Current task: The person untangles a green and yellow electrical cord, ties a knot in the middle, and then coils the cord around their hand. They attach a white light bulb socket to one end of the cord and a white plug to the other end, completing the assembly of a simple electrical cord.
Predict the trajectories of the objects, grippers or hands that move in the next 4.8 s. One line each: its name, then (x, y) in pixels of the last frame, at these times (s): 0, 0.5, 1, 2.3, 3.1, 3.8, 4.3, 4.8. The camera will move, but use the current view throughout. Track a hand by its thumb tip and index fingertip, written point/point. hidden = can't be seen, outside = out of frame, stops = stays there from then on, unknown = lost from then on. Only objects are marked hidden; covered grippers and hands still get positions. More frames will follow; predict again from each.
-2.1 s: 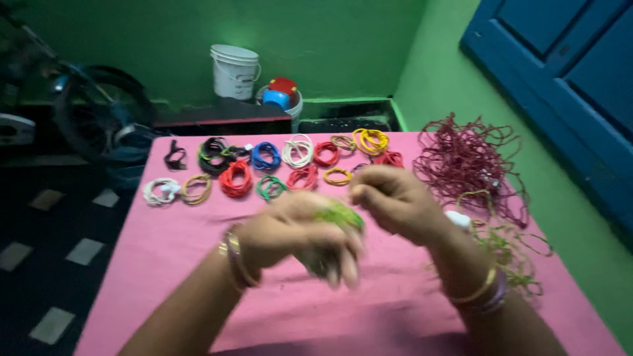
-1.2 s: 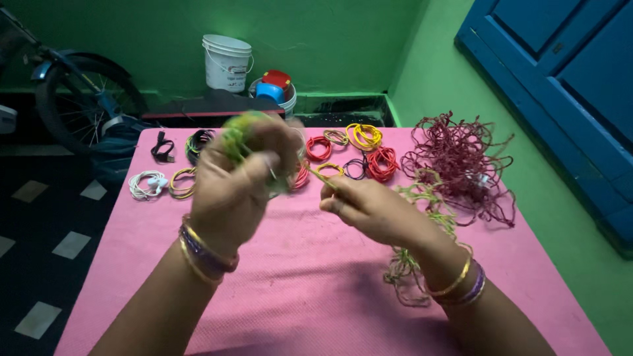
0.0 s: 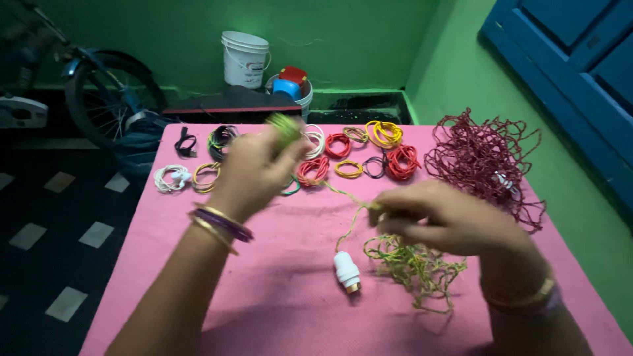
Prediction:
green and yellow cord with white bulb socket: (285, 131) (255, 135) (343, 233) (215, 95) (212, 92) (212, 97) (353, 228) (237, 110)
left hand: (308, 145)/(307, 135) (248, 139)/(280, 128) (344, 268)/(348, 261) (280, 146)/(212, 61) (224, 125)/(222, 56) (181, 123)/(206, 57) (360, 255)/(362, 256) (300, 131)/(239, 63)
right hand: (385, 229)/(374, 223) (356, 196)/(351, 198) (387, 182)/(382, 179) (376, 236)/(378, 229) (357, 221)/(355, 216) (361, 241)/(356, 227) (401, 158)/(392, 156) (393, 217)/(385, 210)

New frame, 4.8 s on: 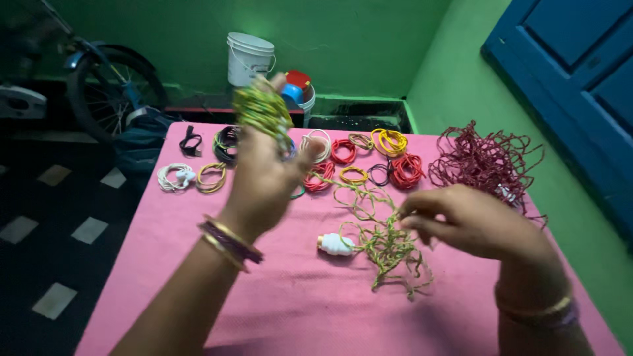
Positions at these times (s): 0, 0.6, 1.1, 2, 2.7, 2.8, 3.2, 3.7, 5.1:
green and yellow cord with white bulb socket: (263, 114) (261, 123) (354, 204) (363, 241) (339, 177) (366, 222) (315, 164) (246, 114) (303, 138)
left hand: (328, 138)/(269, 69) (216, 117)/(280, 104) (362, 233)/(364, 219) (362, 275)/(384, 272) (363, 214)/(341, 190) (381, 251)/(372, 245) (280, 148)/(336, 145) (272, 110)/(277, 114) (257, 156)/(313, 99)
right hand: (407, 226)/(399, 219) (367, 211)/(365, 210) (467, 147)/(465, 149) (390, 194)/(386, 190) (423, 199)/(422, 187) (415, 185)/(419, 177) (353, 231)/(340, 192) (490, 150)/(484, 149) (371, 247)/(354, 233)

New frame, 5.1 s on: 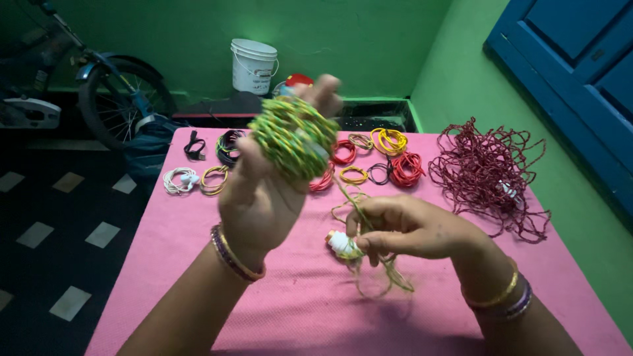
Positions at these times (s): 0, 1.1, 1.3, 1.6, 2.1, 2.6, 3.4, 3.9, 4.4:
green and yellow cord with white bulb socket: (292, 136) (250, 153) (188, 110) (112, 96) (344, 251) (203, 108) (279, 138) (316, 182) (301, 135)
left hand: (241, 152)/(299, 97) (179, 136)/(270, 146) (46, 147)/(172, 71) outside/(81, 49) (350, 287)/(359, 281) (207, 130)/(188, 71) (212, 181)/(285, 108) (337, 211)/(321, 198) (251, 160)/(315, 97)
right hand: (365, 243)/(348, 230) (471, 138)/(468, 141) (451, 150)/(446, 156) (457, 161)/(452, 168) (497, 123)/(491, 133) (371, 249)/(374, 240) (354, 216)/(354, 216) (437, 169)/(431, 169) (374, 204)/(364, 198)

